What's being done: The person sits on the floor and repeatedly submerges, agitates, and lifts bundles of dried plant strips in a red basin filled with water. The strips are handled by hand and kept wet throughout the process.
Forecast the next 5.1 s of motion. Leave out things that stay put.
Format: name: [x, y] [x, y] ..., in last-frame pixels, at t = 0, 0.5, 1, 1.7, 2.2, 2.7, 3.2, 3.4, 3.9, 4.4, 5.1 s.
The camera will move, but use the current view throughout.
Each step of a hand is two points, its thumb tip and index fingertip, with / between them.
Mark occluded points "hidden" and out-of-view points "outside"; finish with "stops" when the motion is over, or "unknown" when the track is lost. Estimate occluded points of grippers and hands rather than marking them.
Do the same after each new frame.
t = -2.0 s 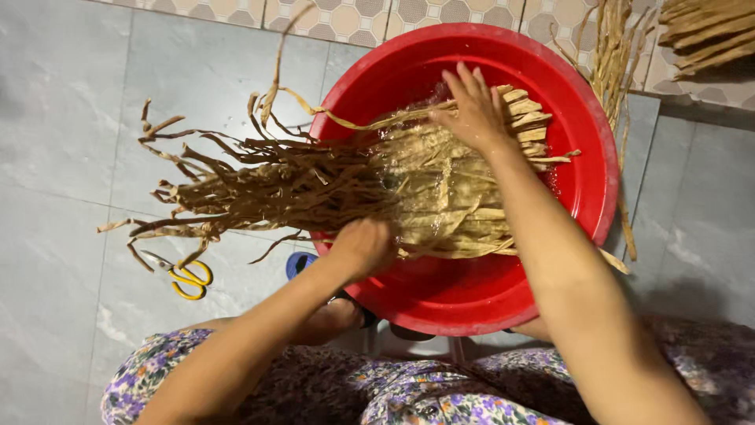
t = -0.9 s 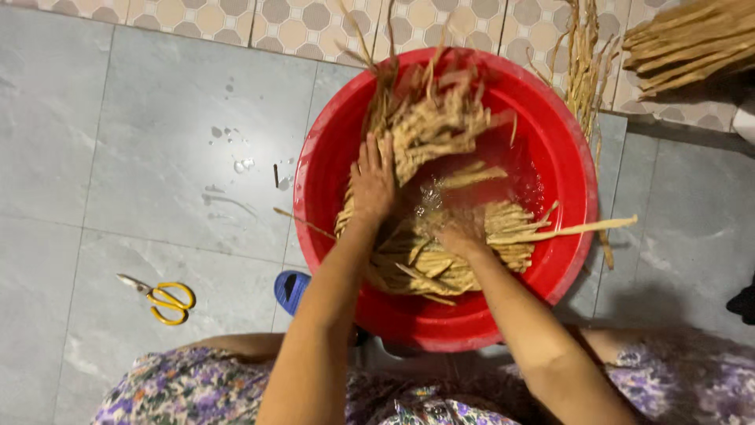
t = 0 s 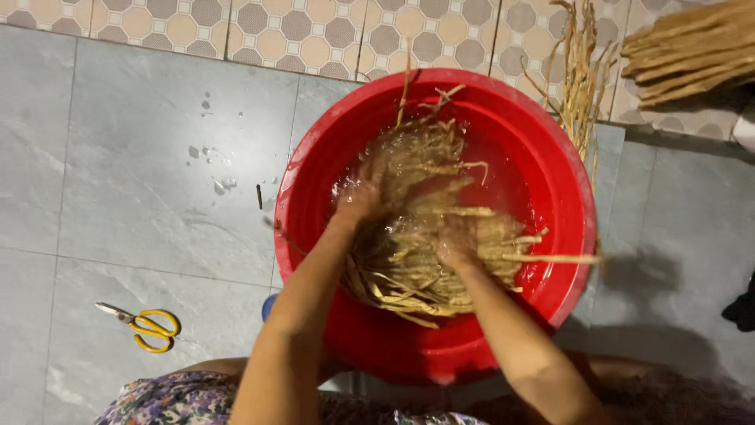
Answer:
large bundle of dried plant strips: [401, 242] [406, 247] [409, 230] [401, 257] [405, 251] [402, 251] [411, 371] stops
wide dried plant strip: hidden hidden hidden hidden hidden [451, 197] [444, 191] [446, 201] [439, 135] [476, 173] [483, 169]
long dried plant strip: [525, 257] [540, 262] [523, 257] [549, 227] [546, 231] [531, 216] [577, 281] stops
left hand: [396, 202]/[383, 159] [387, 207]/[393, 159] [393, 206]/[395, 170] [403, 295]/[407, 243] [389, 260]/[395, 222] [394, 247]/[387, 211] [419, 209]/[427, 175] [434, 214]/[433, 193] [426, 171]/[433, 170] [445, 213]/[442, 229] [437, 209]/[442, 218]
right hand: [419, 230]/[433, 212] [390, 301]/[390, 237] [401, 267]/[396, 221] [446, 264]/[440, 201] [447, 210]/[448, 198] [441, 216]/[445, 207] [451, 189]/[442, 177] [447, 195]/[443, 187] [483, 157]/[473, 148] [495, 115]/[476, 135] [557, 107]/[513, 120]

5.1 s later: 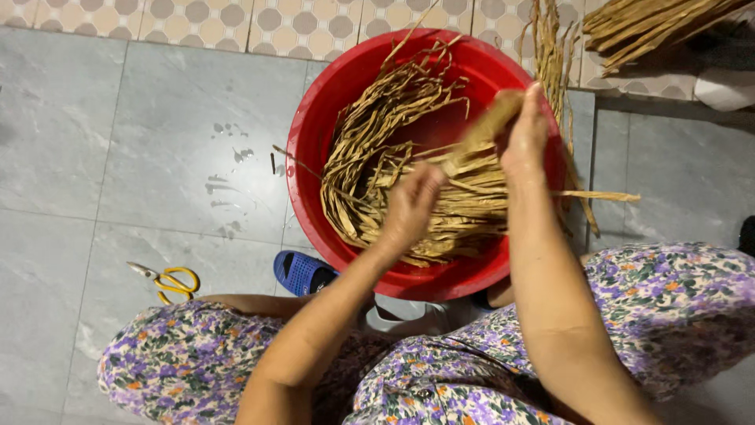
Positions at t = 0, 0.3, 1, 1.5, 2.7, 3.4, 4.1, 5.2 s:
wide dried plant strip: [472, 139] [345, 101] [303, 122] [317, 140] [398, 167] [234, 94] [400, 105] [428, 127]
long dried plant strip: [560, 194] [560, 194] [560, 194] [560, 194] [560, 194] [537, 175] [411, 129] [443, 117]
left hand: [431, 172]/[437, 183] [345, 113]/[352, 111] [337, 125]/[331, 123] [357, 143]/[353, 142] [422, 175]/[429, 176] [260, 90]/[262, 82] [409, 127]/[414, 128] [427, 186]/[429, 204]
right hand: [534, 82]/[497, 100] [375, 154]/[364, 158] [429, 126]/[409, 139] [504, 124]/[485, 130] [429, 165]/[427, 165] [476, 166]/[481, 173] [414, 176]/[411, 171] [425, 141]/[415, 147]

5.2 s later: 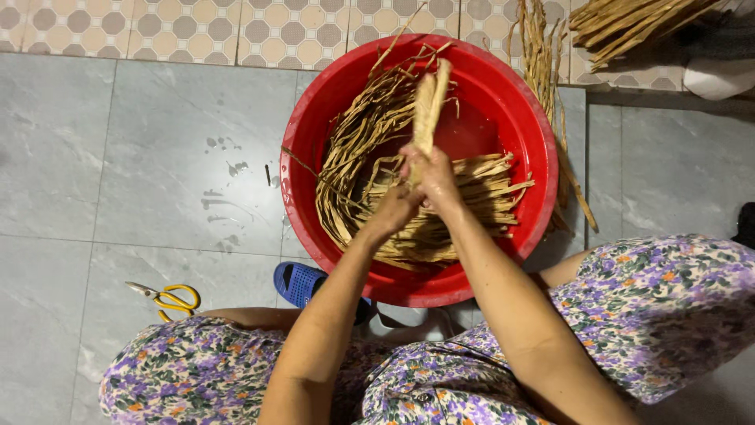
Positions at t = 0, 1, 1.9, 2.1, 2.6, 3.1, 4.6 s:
large bundle of dried plant strips: [372, 189] [372, 189] [372, 189] [372, 189] [372, 189] [372, 189] [370, 217]
wide dried plant strip: [421, 130] [364, 132] [401, 188] [406, 189] [445, 183] [401, 139] [443, 183]
long dried plant strip: [434, 124] [384, 133] [407, 183] [413, 184] [450, 179] [405, 138] [450, 179]
left hand: [423, 189]/[426, 207] [387, 168]/[400, 183] [398, 203]/[397, 196] [399, 213]/[396, 206] [441, 215]/[436, 210] [404, 182]/[405, 185] [397, 215]/[385, 198]
right hand: [419, 144]/[409, 151] [457, 141]/[448, 142] [425, 199]/[427, 183] [427, 198]/[429, 186] [445, 161]/[433, 166] [417, 132]/[396, 131] [431, 181]/[430, 180]

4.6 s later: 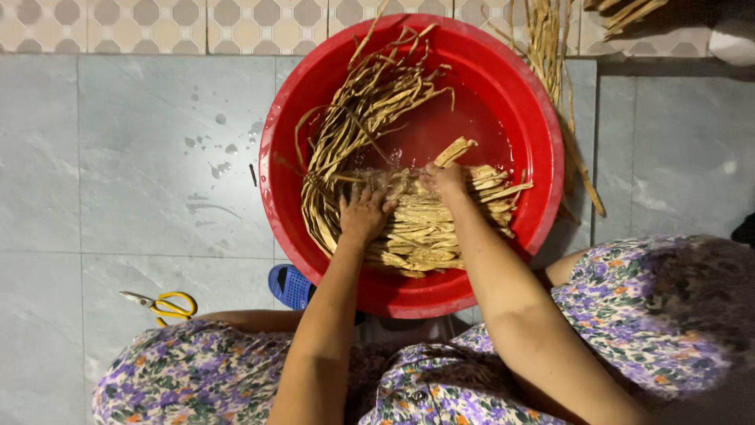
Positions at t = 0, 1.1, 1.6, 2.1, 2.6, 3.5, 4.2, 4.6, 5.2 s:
wide dried plant strip: [442, 163] [419, 124] [454, 146] [462, 179] [373, 126] [415, 128] [392, 124] [687, 25] [555, 90]
long dried plant strip: [448, 163] [421, 124] [457, 149] [464, 181] [375, 125] [426, 127] [382, 115] [690, 28] [557, 90]
left hand: [395, 199]/[382, 181] [421, 143]/[433, 159] [430, 188]/[422, 184] [443, 208]/[440, 227] [385, 169]/[386, 148] [425, 186]/[417, 178] [401, 167]/[375, 121] [347, 146]/[333, 118] [296, 153]/[282, 137]
right hand: [429, 161]/[428, 161] [420, 130]/[407, 121] [510, 78]/[478, 84] [481, 96]/[469, 110] [419, 152]/[416, 145] [415, 124]/[403, 130] [377, 138]/[366, 134] [610, 4]/outside [577, 109]/[575, 111]

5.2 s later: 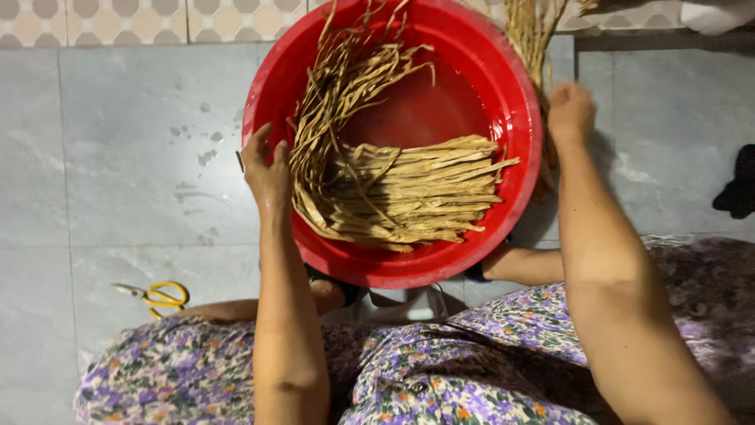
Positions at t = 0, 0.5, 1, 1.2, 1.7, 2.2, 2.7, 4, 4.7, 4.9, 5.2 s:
thin dried plant strips: hidden [376, 191] [430, 132] [421, 122] [414, 117] [421, 77] [463, 150] [406, 86] [458, 153] [387, 124] [356, 120]
left hand: [283, 143]/[269, 126] [306, 145]/[296, 132] [323, 149]/[315, 135] [334, 151]/[328, 137] [371, 164]/[366, 150] [411, 144]/[409, 128] [422, 194]/[422, 190] [416, 138]/[428, 137] [429, 200]/[426, 212] [371, 175]/[379, 176] [378, 182]/[382, 183]
right hand: [560, 89]/[558, 92] [377, 208]/[382, 202] [434, 140]/[440, 134] [430, 134]/[436, 132] [439, 126]/[436, 133] [410, 81]/[400, 85] [503, 62]/[482, 72] [398, 84]/[390, 91] [475, 68]/[459, 70] [469, 53]/[421, 68] [358, 145]/[350, 142]

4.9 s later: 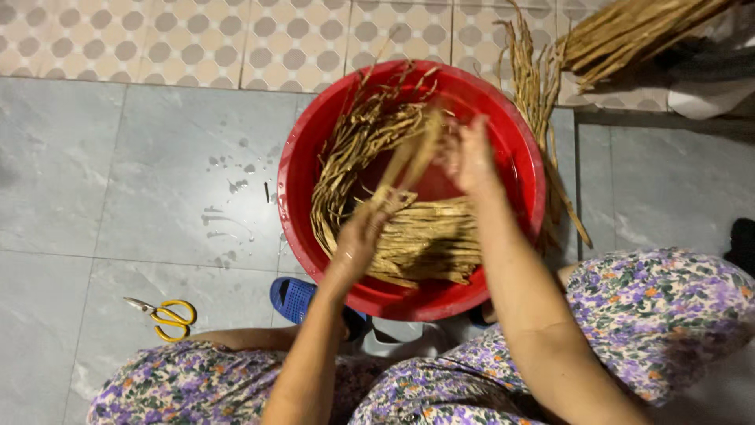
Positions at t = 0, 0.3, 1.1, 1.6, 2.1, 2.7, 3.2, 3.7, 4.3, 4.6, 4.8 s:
large bundle of dried plant strips: [366, 213] [366, 213] [366, 213] [366, 213] [366, 213] [366, 229] [367, 230] [376, 223] stops
thin dried plant strips: [403, 171] [374, 166] [405, 176] [396, 181] [421, 176] [456, 198] [444, 178] [743, 64] [553, 180] [572, 142] [569, 140]
left hand: [384, 216]/[391, 218] [389, 225]/[393, 226] [419, 247]/[422, 259] [396, 226]/[403, 238] [403, 221]/[409, 222] [415, 244]/[411, 224] [411, 240]/[406, 222] [378, 206]/[378, 198] [368, 212]/[367, 204] stops
right hand: [481, 117]/[437, 127] [374, 189]/[366, 186] [405, 185]/[396, 185] [397, 175]/[391, 175] [478, 144]/[451, 157] [459, 177]/[453, 177] [447, 188]/[450, 195] [707, 53]/[695, 51] [553, 191]/[548, 181] [572, 145]/[566, 134] [566, 148]/[562, 137]

